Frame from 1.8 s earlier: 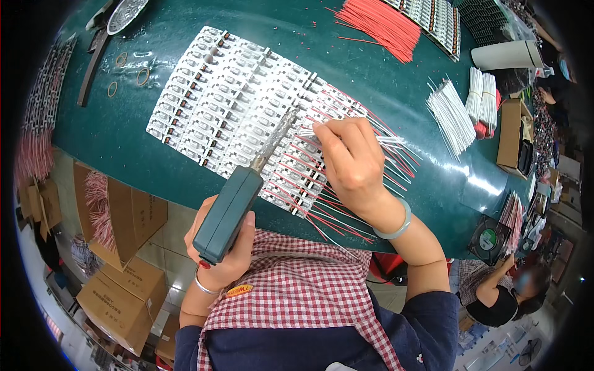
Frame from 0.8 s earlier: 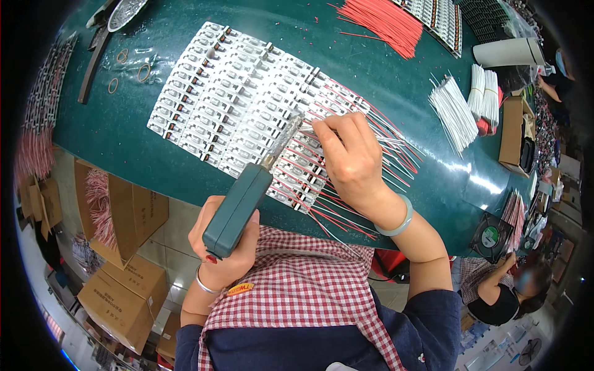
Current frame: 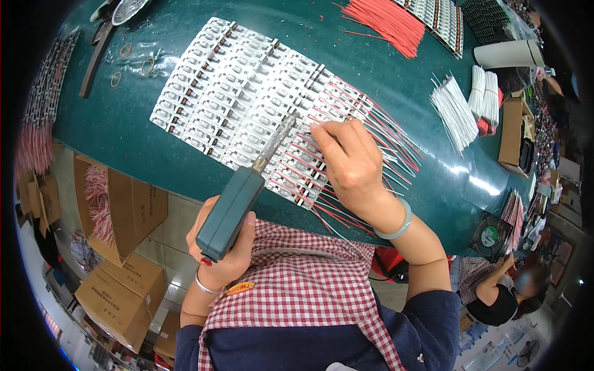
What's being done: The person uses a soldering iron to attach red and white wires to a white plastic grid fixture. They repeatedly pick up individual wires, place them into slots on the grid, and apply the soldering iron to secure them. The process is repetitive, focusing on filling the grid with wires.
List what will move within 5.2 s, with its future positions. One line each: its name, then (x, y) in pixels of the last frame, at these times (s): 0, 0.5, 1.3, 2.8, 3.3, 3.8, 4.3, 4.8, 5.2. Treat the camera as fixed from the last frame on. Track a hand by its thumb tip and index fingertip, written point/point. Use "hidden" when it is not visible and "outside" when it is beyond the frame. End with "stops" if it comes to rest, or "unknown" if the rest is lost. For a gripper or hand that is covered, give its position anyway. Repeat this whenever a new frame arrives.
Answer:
dark green soldering gun: (234, 205) (243, 204) (230, 210) (232, 217) (238, 216) (225, 223) (236, 221) (225, 230) (225, 230)
small bunch of white wires: (351, 140) (350, 139) (346, 147) (342, 153) (340, 153) (340, 157) (337, 159) (336, 159) (334, 165)
left hand: (248, 218)/(240, 204) (251, 216)/(245, 207) (242, 224)/(236, 210) (243, 230)/(237, 217) (246, 228)/(239, 222) (240, 234)/(233, 222) (243, 235)/(238, 226) (238, 238)/(232, 230) (238, 240)/(230, 230)
right hand: (324, 148)/(319, 128) (327, 145)/(316, 127) (320, 157)/(314, 134) (314, 164)/(309, 141) (313, 161)/(307, 140) (312, 164)/(308, 144) (310, 167)/(305, 149) (309, 165)/(304, 147) (311, 165)/(300, 155)

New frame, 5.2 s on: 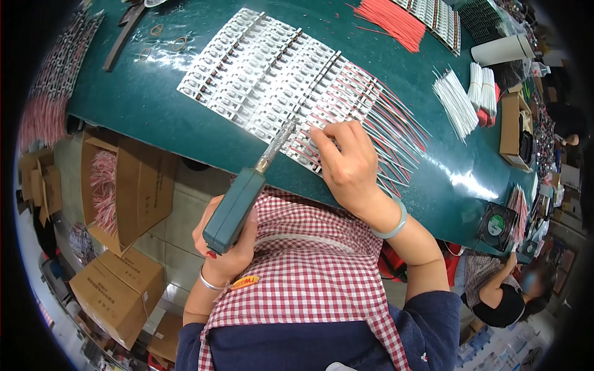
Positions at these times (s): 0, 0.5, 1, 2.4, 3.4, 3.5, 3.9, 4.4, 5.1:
dark green soldering gun: (238, 203) (248, 200) (222, 197) (210, 190) (215, 199) (216, 199) (227, 202) (238, 203) (224, 208)
few white wires: hidden hidden hidden (453, 98) (349, 144) (342, 149) (339, 152) stops
left hand: (249, 216)/(243, 203) (254, 213)/(248, 205) (245, 216)/(234, 202) (237, 205)/(222, 185) (240, 218)/(230, 198) (240, 217)/(230, 198) (247, 221)/(239, 209) (252, 219)/(245, 211) (245, 225)/(235, 212)
right hand: (325, 143)/(316, 130) (322, 147)/(317, 132) (322, 149)/(319, 133) (444, 101)/(444, 96) (323, 143)/(319, 134) (318, 145)/(313, 137) (317, 150)/(310, 141) stops

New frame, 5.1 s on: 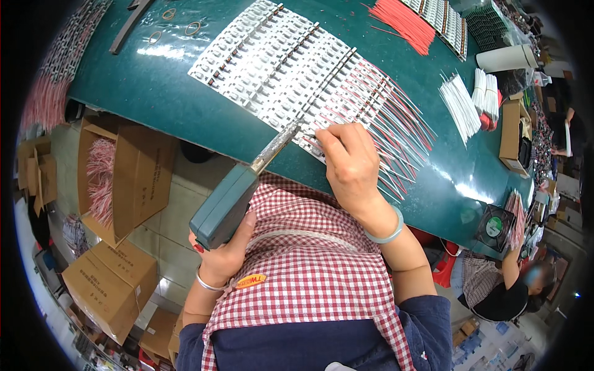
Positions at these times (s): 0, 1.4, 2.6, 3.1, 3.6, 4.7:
dark green soldering gun: (228, 198) (234, 213) (245, 213) (219, 216) (192, 181) (186, 118)
white plastic grid panel: (290, 77) (290, 77) (290, 77) (290, 77) (290, 77) (311, 98)
few white wires: (347, 147) (345, 153) (340, 158) (340, 158) (446, 115) hidden
left hand: (250, 218)/(240, 204) (249, 222)/(243, 211) (249, 222)/(247, 215) (240, 225)/(231, 211) (220, 193)/(216, 175) (220, 139)/(202, 114)
right hand: (327, 145)/(323, 133) (324, 150)/(317, 140) (320, 157)/(313, 147) (316, 163)/(313, 147) (436, 113)/(438, 109) (372, 160)/(372, 147)

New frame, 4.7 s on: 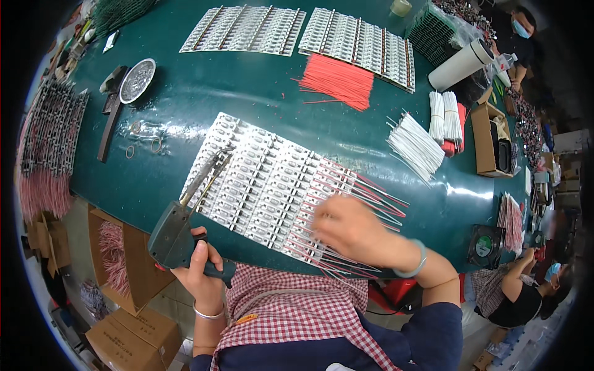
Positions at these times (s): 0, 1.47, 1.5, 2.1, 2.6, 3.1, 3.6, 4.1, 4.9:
dark green soldering gun: (174, 230) (175, 227) (174, 227) (184, 219) (231, 212) (237, 200) (241, 202) (234, 204) (238, 210)
white plastic grid panel: (266, 188) (255, 181) stops
bunch of red wires: hidden (329, 96) (329, 96) (331, 133) (324, 154) (322, 156) (322, 156) (322, 155) (320, 161)
left hand: (200, 243)/(184, 223) (198, 235)/(189, 218) (200, 236)/(189, 218) (210, 234)/(195, 210) (245, 222)/(235, 211) (250, 215)/(241, 206) (252, 215)/(246, 207) (248, 217)/(240, 205) (248, 222)/(242, 214)
right hand: (325, 232)/(322, 223) (310, 126)/(310, 123) (308, 131)/(309, 128) (312, 142)/(301, 133) (308, 162)/(298, 147) (304, 164)/(297, 146) (303, 165)/(296, 146) (303, 164)/(296, 145) (302, 170)/(294, 150)

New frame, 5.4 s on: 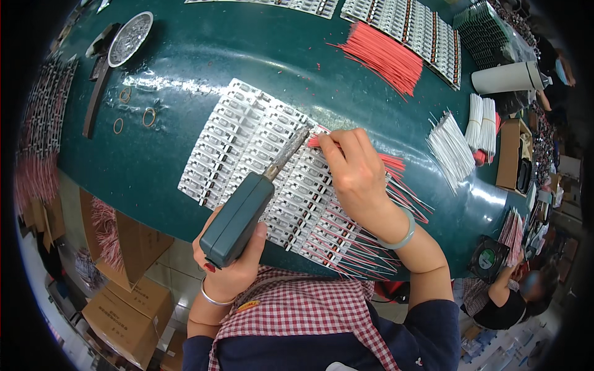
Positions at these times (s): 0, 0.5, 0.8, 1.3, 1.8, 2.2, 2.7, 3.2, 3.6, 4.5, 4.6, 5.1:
dark green soldering gun: (241, 211) (240, 217) (244, 216) (248, 214) (234, 223) (237, 225) (240, 224) (229, 233) (238, 232) (229, 241) (230, 240) (237, 239)
bunch of red wires: (356, 153) (352, 160) (351, 159) (350, 160) (350, 159) (348, 167) (348, 167) (344, 174) (343, 174) (340, 184) stops
left hand: (260, 227)/(249, 210) (256, 232)/(247, 218) (259, 231)/(249, 219) (259, 229)/(252, 220) (253, 236)/(243, 223) (253, 240)/(243, 227) (255, 239)/(246, 230) (248, 245)/(238, 231) (251, 245)/(244, 235) (245, 253)/(236, 241) stops
right hand: (332, 161)/(326, 137) (328, 167)/(322, 145) (327, 167)/(320, 144) (327, 168)/(321, 144) (326, 167)/(320, 146) (323, 175)/(318, 153) (323, 175)/(317, 152) (321, 183)/(314, 161) (320, 182)/(314, 160) (317, 191)/(310, 170) stops

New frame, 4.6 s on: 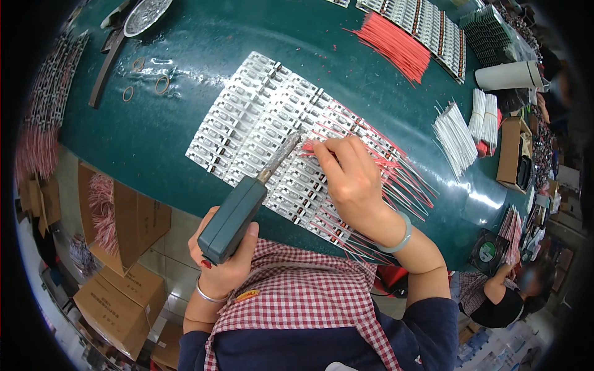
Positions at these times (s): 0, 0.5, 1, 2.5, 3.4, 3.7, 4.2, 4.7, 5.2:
dark green soldering gun: (236, 212) (243, 211) (230, 218) (199, 203) (240, 219) (227, 224) (231, 227) (237, 227) (227, 235)
bunch of red wires: (351, 159) (350, 158) (348, 160) (347, 163) (344, 167) (344, 167) (340, 174) stops
left hand: (251, 228)/(244, 215) (255, 225)/(245, 216) (248, 233)/(238, 218) (222, 236)/(210, 197) (253, 233)/(246, 225) (246, 237)/(236, 223) (245, 243)/(238, 230) (247, 241)/(242, 232) (242, 249)/(235, 234)
right hand: (326, 166)/(321, 143) (325, 168)/(319, 143) (325, 168)/(318, 144) (323, 168)/(318, 148) (321, 173)/(314, 152) (319, 174)/(314, 153) (320, 177)/(307, 158) (315, 180)/(310, 159) (315, 181)/(309, 161)

